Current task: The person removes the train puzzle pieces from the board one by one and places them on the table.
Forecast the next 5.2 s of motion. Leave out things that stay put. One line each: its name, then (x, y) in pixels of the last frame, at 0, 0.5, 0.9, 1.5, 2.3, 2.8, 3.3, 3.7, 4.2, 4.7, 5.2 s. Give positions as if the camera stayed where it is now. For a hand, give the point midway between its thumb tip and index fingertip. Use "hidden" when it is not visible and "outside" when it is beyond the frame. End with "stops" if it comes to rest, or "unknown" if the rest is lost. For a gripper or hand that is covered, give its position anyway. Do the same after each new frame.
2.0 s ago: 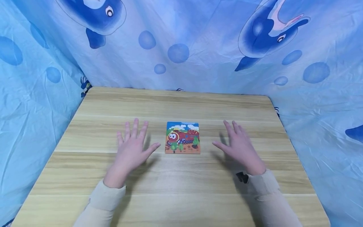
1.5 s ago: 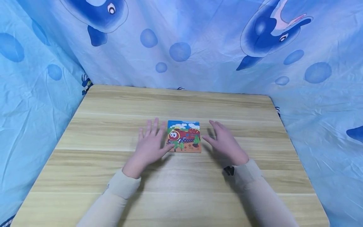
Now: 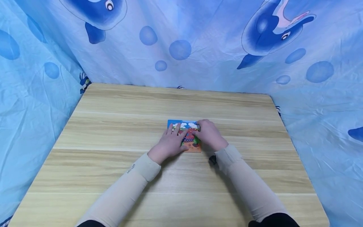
white cloud and red puzzle piece: (194, 127) (193, 127) (192, 126) (193, 126) (213, 125) (224, 127) (229, 129) stops
right hand: (191, 129) (193, 126) (193, 124) (192, 124) (213, 122) (224, 124) (229, 127) (228, 129) (227, 128) (225, 124) (210, 125)

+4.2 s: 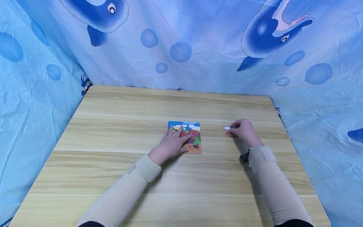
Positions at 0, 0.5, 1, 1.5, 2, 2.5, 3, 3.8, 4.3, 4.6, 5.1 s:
left hand: (188, 143) (188, 143) (188, 143) (188, 143) (182, 137) (176, 135) unknown
right hand: (227, 129) (226, 126) (211, 126) (197, 129) (191, 129) (185, 130) (185, 130) (184, 130) (183, 128) stops

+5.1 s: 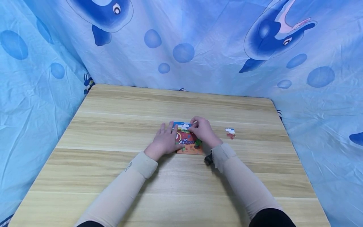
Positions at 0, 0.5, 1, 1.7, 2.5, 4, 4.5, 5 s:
blue sky and cloud puzzle piece: (186, 127) (186, 126) (198, 127) (212, 128) (218, 130) stops
right hand: (186, 127) (187, 125) (199, 125) (213, 127) (219, 129) (215, 129) (210, 129) (199, 132)

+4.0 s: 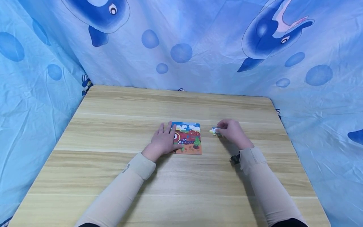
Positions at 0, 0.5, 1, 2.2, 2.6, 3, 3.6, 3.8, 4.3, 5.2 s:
blue and green corner puzzle piece: (174, 127) (174, 127) (174, 127) (174, 128) (180, 127) (203, 122) (207, 128) (205, 129) stops
right hand: (214, 129) (208, 129) (198, 132) (174, 132) (180, 128) (202, 125) (207, 130) (205, 130) (203, 131) (201, 130)

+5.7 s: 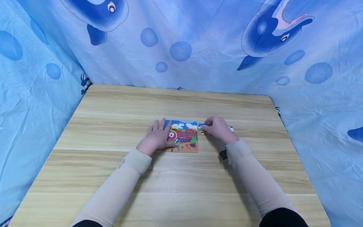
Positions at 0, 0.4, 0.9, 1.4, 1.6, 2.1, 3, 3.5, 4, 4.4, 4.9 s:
red and green puzzle piece: (192, 137) (192, 137) (192, 137) (192, 137) (192, 137) (192, 137) (195, 134) (209, 133) (227, 137) (231, 142) (231, 143)
right hand: (200, 126) (201, 124) (197, 128) (188, 137) (188, 138) (189, 136) (195, 131) (210, 130) (228, 134) (232, 139) (232, 141)

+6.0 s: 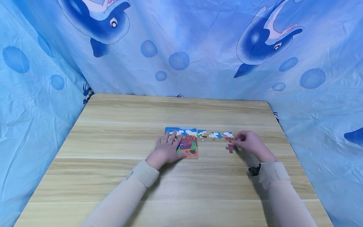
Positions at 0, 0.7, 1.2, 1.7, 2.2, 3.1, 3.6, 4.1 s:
right hand: (232, 142) (209, 145) (197, 146) (185, 146) (177, 141) (176, 138) (177, 137) (180, 137)

